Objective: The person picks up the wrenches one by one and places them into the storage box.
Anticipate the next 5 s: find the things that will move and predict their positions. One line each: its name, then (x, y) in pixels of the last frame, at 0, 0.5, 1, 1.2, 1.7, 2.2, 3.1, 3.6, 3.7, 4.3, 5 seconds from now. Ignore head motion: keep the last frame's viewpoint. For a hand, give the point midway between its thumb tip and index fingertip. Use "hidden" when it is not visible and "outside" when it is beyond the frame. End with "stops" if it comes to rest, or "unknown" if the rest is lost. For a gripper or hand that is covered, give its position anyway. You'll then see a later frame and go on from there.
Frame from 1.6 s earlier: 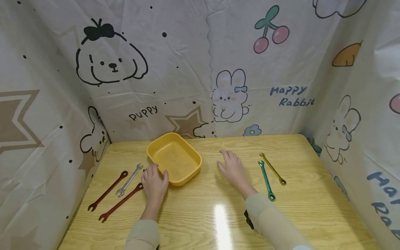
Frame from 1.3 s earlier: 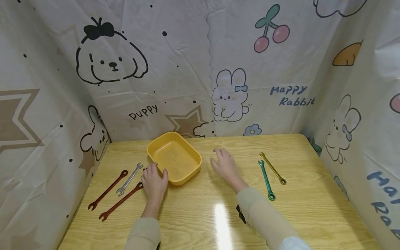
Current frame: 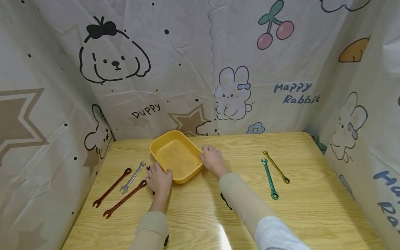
yellow plastic storage box: (177, 157) (177, 157) (179, 157) (180, 157) (181, 158) (184, 158) (191, 161) (194, 162) (195, 162) (198, 164) (203, 166)
left hand: (164, 166) (164, 166) (165, 165) (165, 166) (166, 165) (168, 164) (173, 164) (176, 164) (177, 164) (180, 166) (184, 167)
right hand: (200, 151) (201, 152) (202, 153) (202, 154) (204, 155) (206, 157) (211, 163) (214, 167) (215, 167) (218, 172) (223, 176)

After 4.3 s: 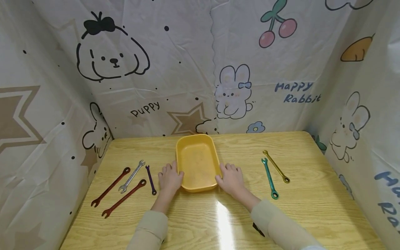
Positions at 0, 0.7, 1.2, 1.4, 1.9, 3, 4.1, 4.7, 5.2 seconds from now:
yellow plastic storage box: (198, 163) (203, 165) (206, 167) (207, 167) (209, 169) (213, 173) (215, 175) stops
left hand: (180, 165) (184, 166) (187, 168) (188, 169) (189, 171) (192, 175) (194, 178) (194, 176) (194, 172)
right hand: (219, 171) (223, 176) (226, 179) (228, 180) (230, 183) (233, 188) (236, 191) stops

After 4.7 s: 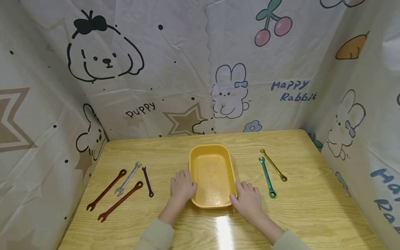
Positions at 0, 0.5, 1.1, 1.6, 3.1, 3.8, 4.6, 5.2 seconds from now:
right hand: (234, 191) (233, 191) (233, 191) (235, 181) (263, 165) stops

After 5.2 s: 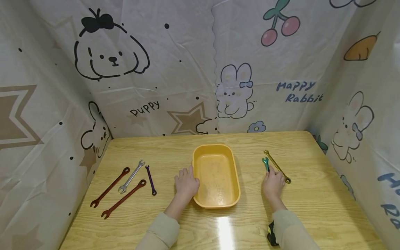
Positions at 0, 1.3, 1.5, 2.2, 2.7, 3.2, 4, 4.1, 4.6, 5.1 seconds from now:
green wrench: (271, 177) (266, 173) (265, 171) (257, 165) (250, 161) (241, 158) (228, 161) (226, 162) (220, 165) (214, 168)
right hand: (265, 168) (262, 166) (260, 164) (252, 158) (245, 154) (236, 152) (224, 153) (222, 154) (216, 157) (210, 159)

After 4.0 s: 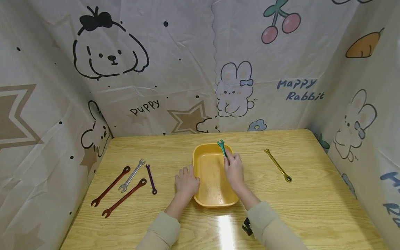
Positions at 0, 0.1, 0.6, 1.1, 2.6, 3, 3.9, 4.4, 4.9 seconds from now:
green wrench: (228, 160) (226, 160) (220, 164) (214, 167) (208, 173) (207, 174) stops
right hand: (224, 152) (222, 153) (216, 156) (210, 158) (205, 168) stops

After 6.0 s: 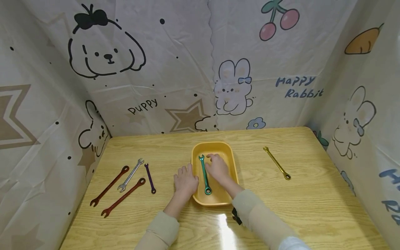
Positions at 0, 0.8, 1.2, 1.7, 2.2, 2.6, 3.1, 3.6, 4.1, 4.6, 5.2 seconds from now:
right hand: (206, 159) (219, 154) (231, 153) (245, 154) (256, 154) (264, 155) (269, 156) stops

